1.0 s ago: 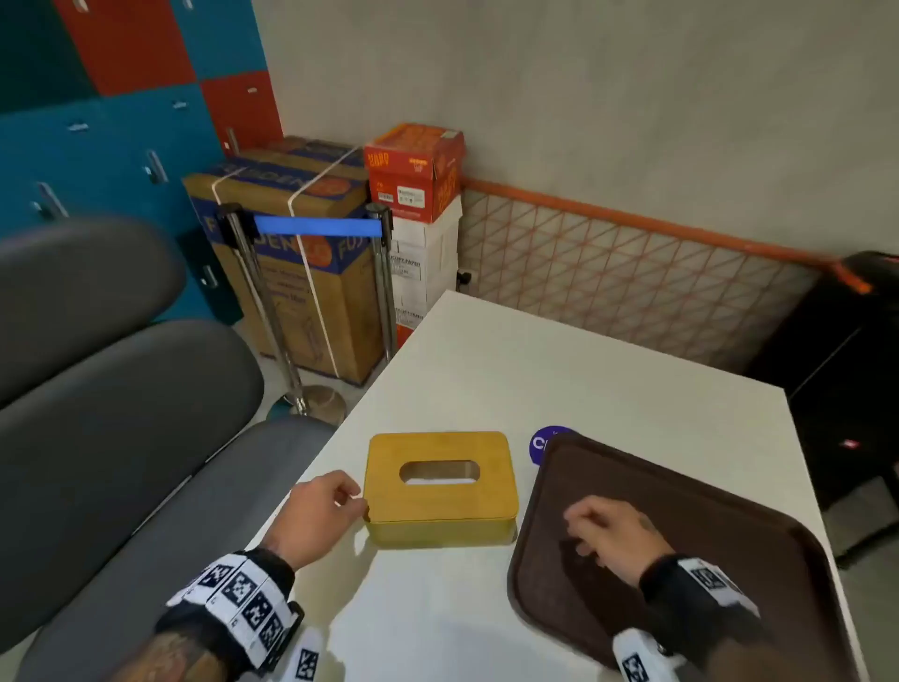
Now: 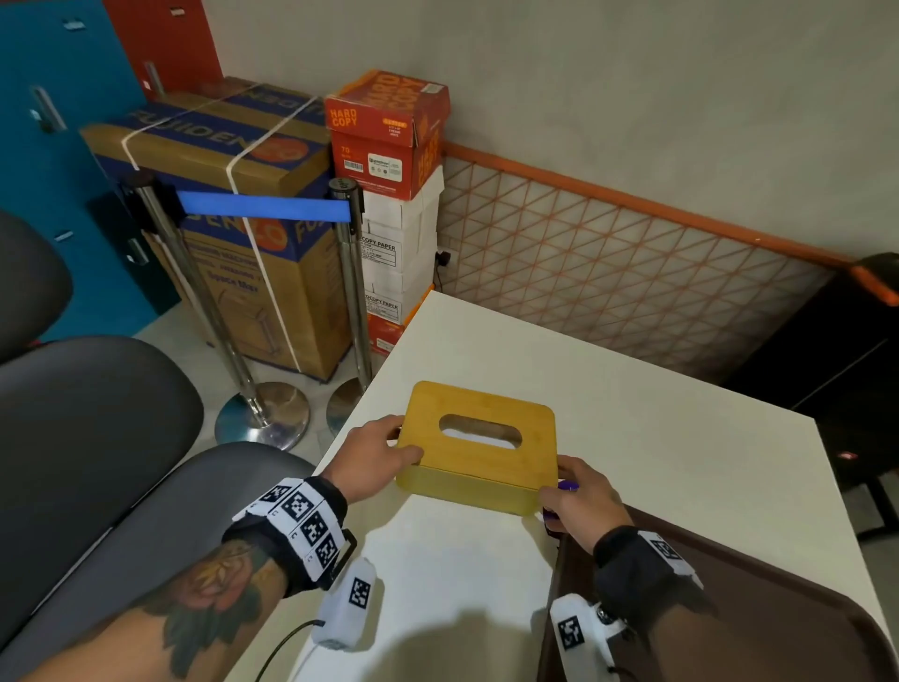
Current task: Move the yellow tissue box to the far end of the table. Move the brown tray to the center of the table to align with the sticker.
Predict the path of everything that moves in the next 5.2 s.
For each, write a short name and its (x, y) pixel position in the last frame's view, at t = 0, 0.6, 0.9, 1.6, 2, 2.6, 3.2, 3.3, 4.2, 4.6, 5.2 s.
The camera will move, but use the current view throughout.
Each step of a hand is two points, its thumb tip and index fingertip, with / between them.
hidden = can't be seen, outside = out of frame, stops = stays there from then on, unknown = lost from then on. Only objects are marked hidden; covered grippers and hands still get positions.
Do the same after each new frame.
yellow tissue box: (476, 447) (492, 418) (496, 367) (501, 318) (498, 315) (487, 315) stops
brown plastic tray: (730, 619) (730, 619) (730, 619) (730, 619) (730, 619) (730, 619) (730, 619) (730, 619) (684, 650) (678, 500) (657, 444)
left hand: (421, 451)/(424, 429) (377, 480)/(374, 461) (357, 534)/(357, 499) (355, 545)/(361, 501) (362, 523)/(363, 496) (365, 521)/(361, 503) (342, 550)/(338, 514) (355, 542)/(339, 507) outside (564, 526)/(558, 516) (554, 449)/(551, 444)
right hand: (540, 496)/(541, 463) (520, 478)/(510, 440) (521, 394)/(510, 369) (521, 351)/(515, 317) (515, 345)/(511, 309) (506, 345)/(501, 307) (563, 455)/(555, 443) (606, 531)/(596, 522) outside (880, 651)/(880, 643) (806, 546)/(810, 539)

